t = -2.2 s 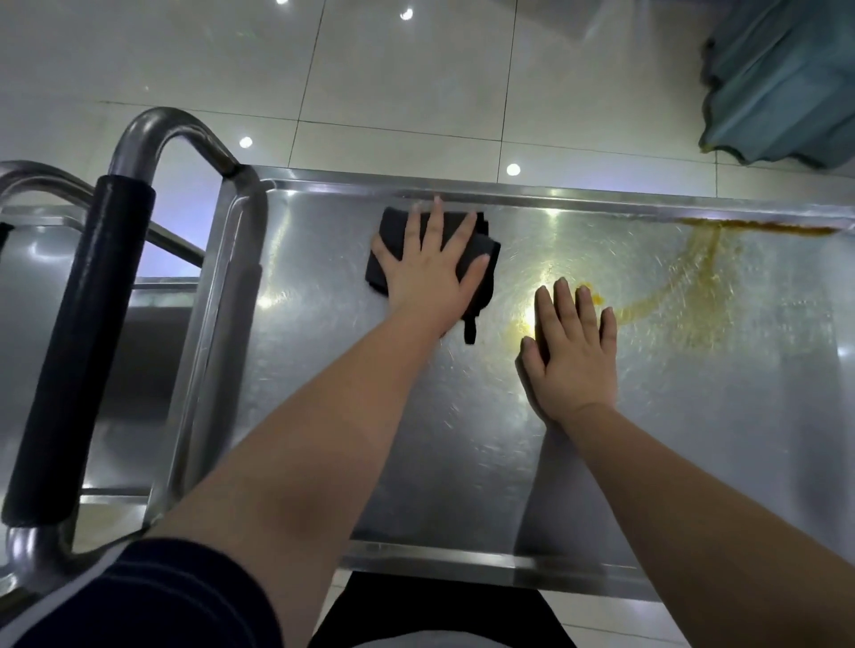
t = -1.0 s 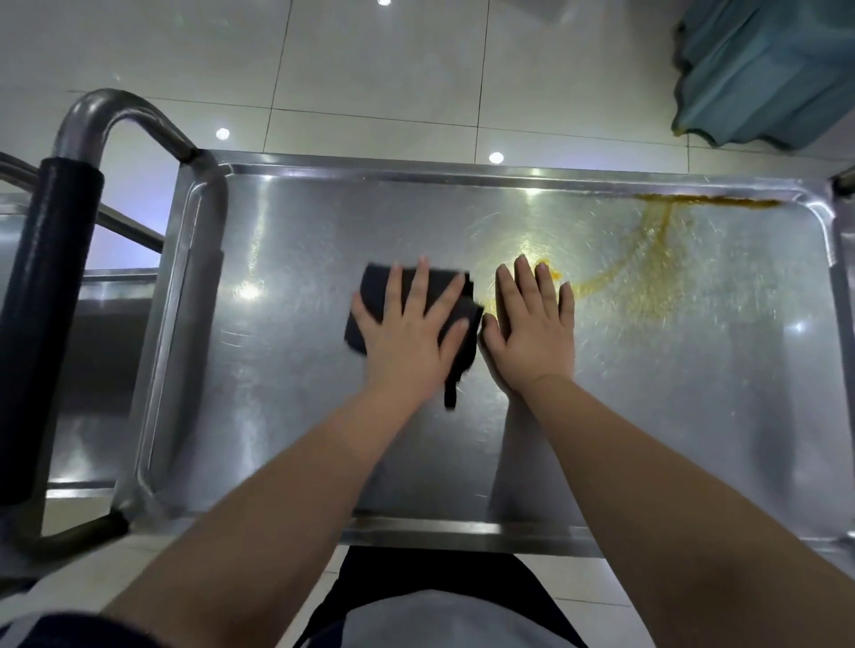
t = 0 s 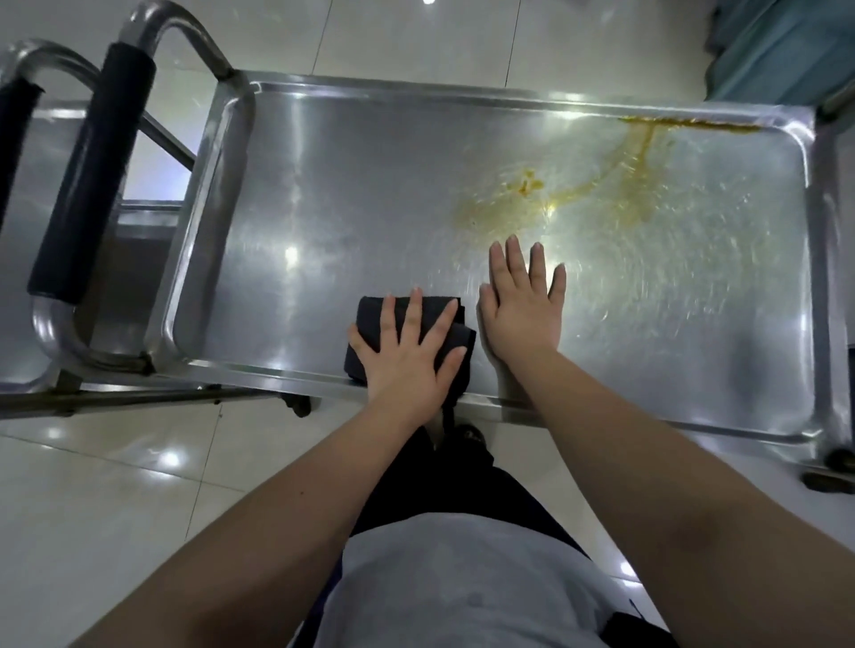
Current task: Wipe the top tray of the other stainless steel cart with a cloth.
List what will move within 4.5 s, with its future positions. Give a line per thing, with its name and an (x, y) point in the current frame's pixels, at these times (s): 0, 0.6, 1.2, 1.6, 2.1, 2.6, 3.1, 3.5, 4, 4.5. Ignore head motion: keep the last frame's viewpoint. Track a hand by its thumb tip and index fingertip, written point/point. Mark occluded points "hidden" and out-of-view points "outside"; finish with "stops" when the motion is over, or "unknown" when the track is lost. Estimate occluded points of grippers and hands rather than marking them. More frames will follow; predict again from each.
black cleaning cloth: (410, 346) (414, 351) (381, 341) (276, 325) (386, 329) (360, 326) (199, 324) (353, 280) (372, 232) (239, 191)
left hand: (456, 344)/(446, 301) (462, 351)/(450, 306) (435, 336)/(420, 291) (324, 325)/(309, 280) (426, 349)/(425, 300) (412, 347)/(406, 298) (264, 319)/(240, 280) (386, 302)/(385, 250) (422, 247)/(410, 204) (285, 180)/(256, 161)
right hand: (492, 283)/(504, 245) (489, 289)/(501, 249) (491, 286)/(501, 247) (492, 285)/(502, 245) (470, 285)/(484, 246) (455, 296)/(470, 255) stops

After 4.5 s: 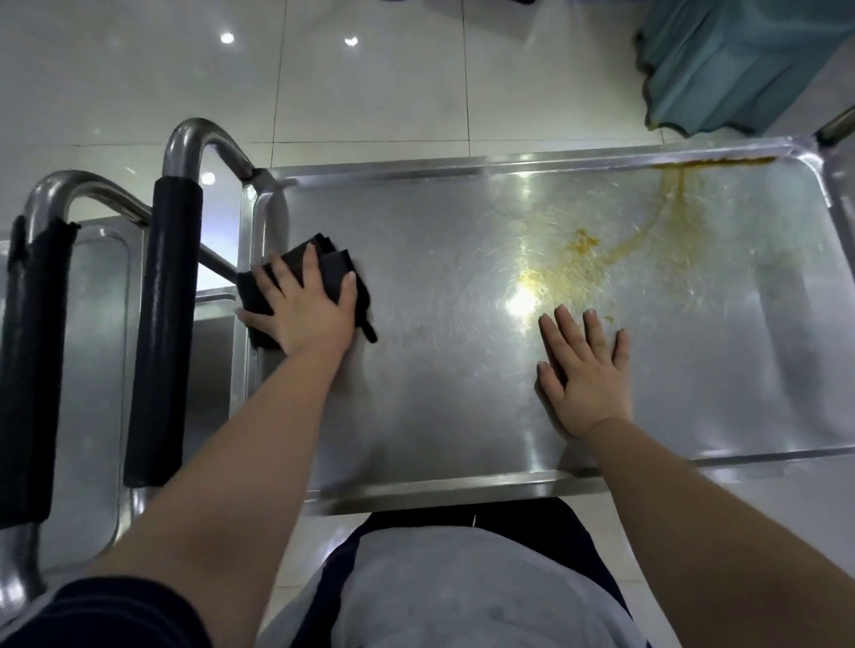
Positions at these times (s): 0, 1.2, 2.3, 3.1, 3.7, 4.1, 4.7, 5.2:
black cleaning cloth: (303, 294) (496, 205) (522, 213) (649, 200) (671, 204) (576, 195) (595, 233) (511, 259)
left hand: (347, 273)/(305, 256) (534, 212)/(508, 179) (479, 196)/(465, 159) (441, 219)/(420, 181) (441, 221)/(421, 184) (441, 220)/(422, 187) (441, 221)/(422, 185) (441, 227)/(426, 193)
right hand: (547, 361)/(550, 316) (547, 359)/(549, 315) (549, 351)/(552, 314) (624, 174)/(655, 159) (644, 180)/(673, 163) (541, 196)/(550, 160) (570, 231)/(586, 200) (492, 273)/(495, 238)

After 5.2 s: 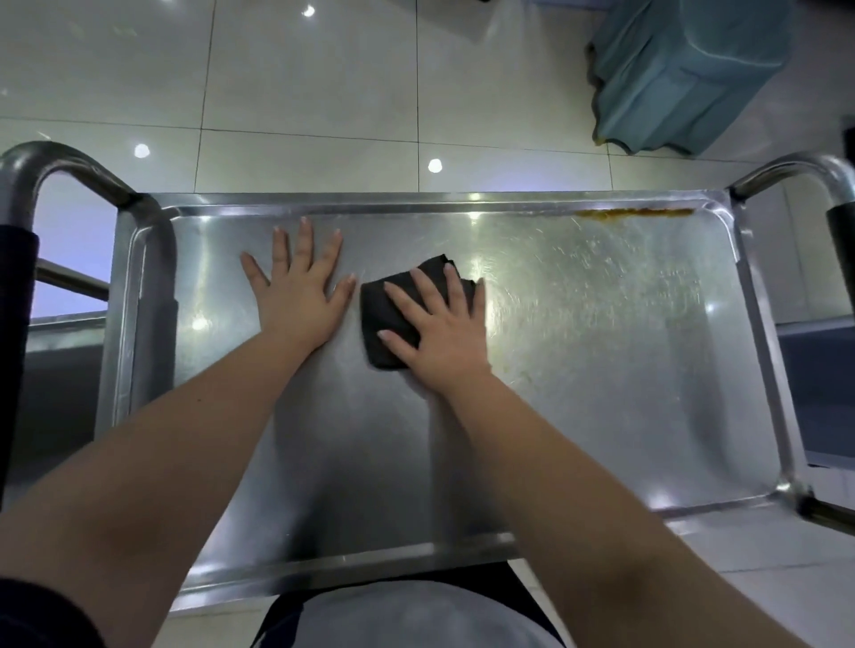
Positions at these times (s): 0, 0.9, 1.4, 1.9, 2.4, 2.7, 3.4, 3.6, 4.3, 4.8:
black cleaning cloth: (422, 315) (627, 363) (644, 417) (618, 441) (542, 479) (542, 485) (506, 492) (506, 488) (595, 435) (651, 383)
left hand: (349, 275)/(335, 234) (386, 345)/(379, 302) (386, 347)/(380, 304) (404, 407)/(403, 359) (409, 433)/(411, 387) (406, 434)/(408, 387) (430, 420)/(433, 374) (471, 378)/(470, 335) (511, 364)/(500, 321) (510, 364)/(498, 323)
right hand: (400, 332)/(409, 288) (597, 348)/(629, 317) (604, 406)/(629, 368) (586, 436)/(607, 394) (526, 493)/(536, 440) (494, 496)/(506, 438) (468, 512)/(472, 453) (464, 504)/(471, 454) (549, 468)/(551, 405) (599, 388)/(607, 343)

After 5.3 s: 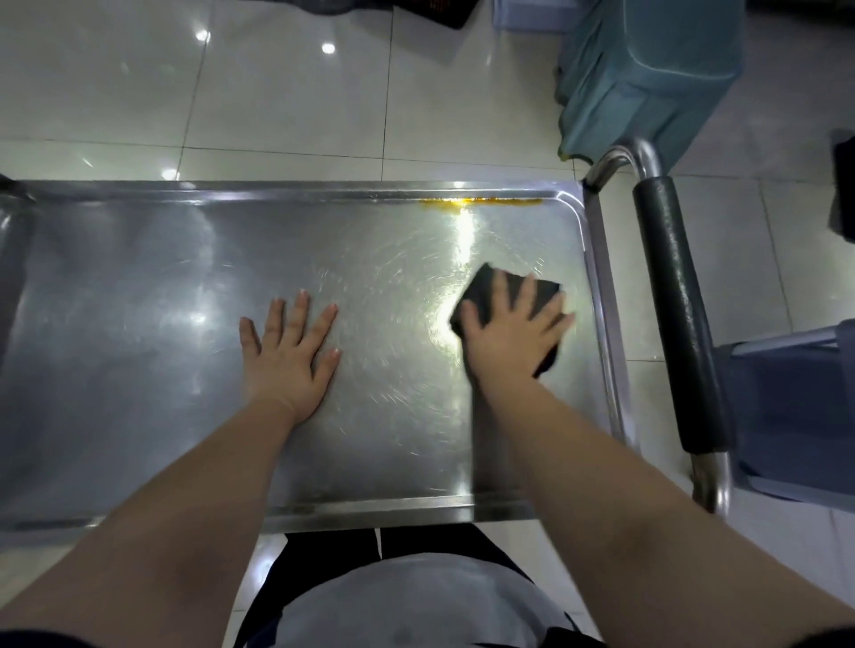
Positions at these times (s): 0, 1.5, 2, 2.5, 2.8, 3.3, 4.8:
black cleaning cloth: (508, 319) (363, 240) (380, 236) (544, 225) (392, 246) (487, 223) (511, 311)
right hand: (465, 302)/(498, 271) (345, 254)/(353, 214) (337, 248)/(355, 208) (493, 218)/(526, 191) (342, 275)/(358, 229) (421, 209)/(461, 182) (466, 317)/(484, 275)

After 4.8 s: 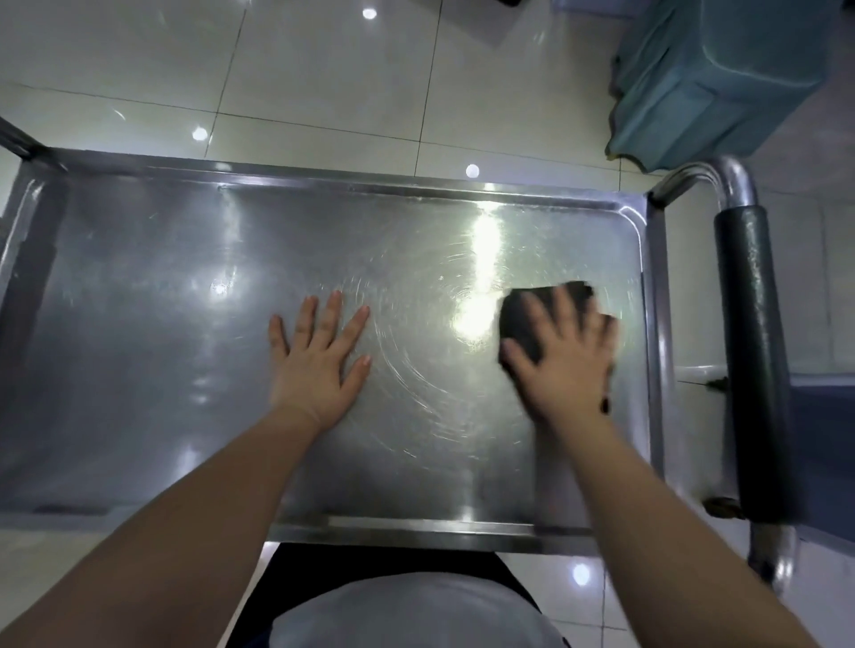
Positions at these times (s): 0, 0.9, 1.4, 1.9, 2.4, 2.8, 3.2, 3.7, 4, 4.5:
black cleaning cloth: (557, 341) (414, 455) (408, 470) (604, 513) (292, 494) (249, 488) (238, 446) (245, 335) (153, 484) (42, 499)
left hand: (363, 353)/(356, 303) (358, 350)/(356, 305) (356, 355)/(355, 310) (355, 365)/(355, 320) (183, 425)/(185, 382) (280, 474)/(297, 428) (298, 467)/(303, 406) (283, 343)/(297, 303) (206, 497)/(227, 451) (77, 489)/(85, 436)
right hand: (508, 343)/(530, 297) (379, 485)/(389, 421) (351, 488)/(382, 428) (553, 495)/(597, 455) (228, 508)/(276, 441) (330, 451)/(347, 407) (330, 442)/(350, 399) (331, 438)/(347, 394) (330, 441)/(347, 396) (191, 387)/(206, 340)

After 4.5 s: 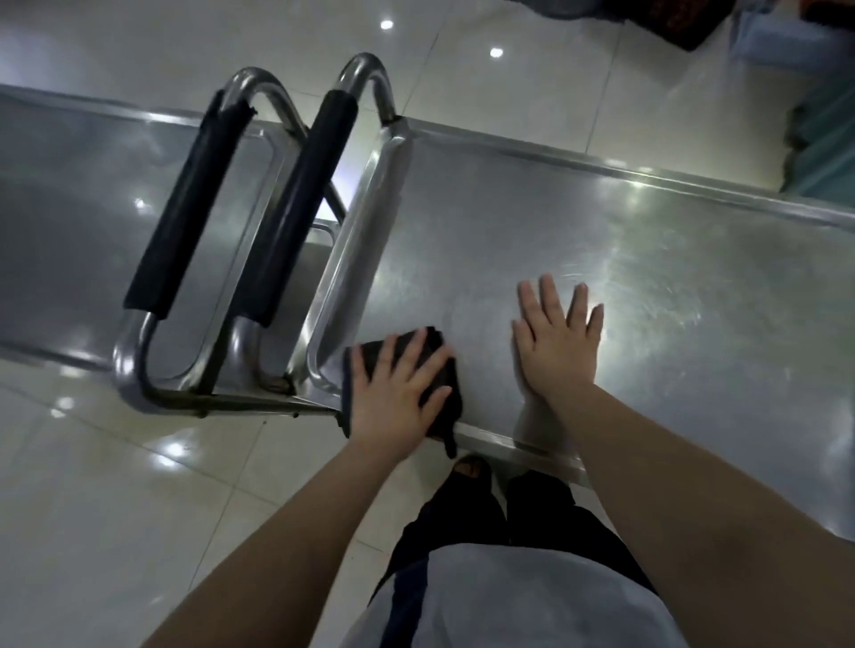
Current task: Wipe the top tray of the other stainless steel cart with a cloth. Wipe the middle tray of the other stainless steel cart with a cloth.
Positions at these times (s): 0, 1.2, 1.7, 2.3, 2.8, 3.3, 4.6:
black cleaning cloth: (401, 385) (419, 379) (425, 381) (427, 382) (430, 375) (512, 421) outside
left hand: (434, 382)/(433, 341) (464, 388)/(466, 351) (405, 364)/(401, 333) (409, 360)/(410, 337) (416, 351)/(411, 321) (479, 418)/(490, 398) outside
right hand: (524, 319)/(530, 283) (522, 322)/(529, 287) (434, 380)/(437, 333) (455, 378)/(466, 370) (442, 359)/(448, 321) (534, 426)/(534, 401) outside

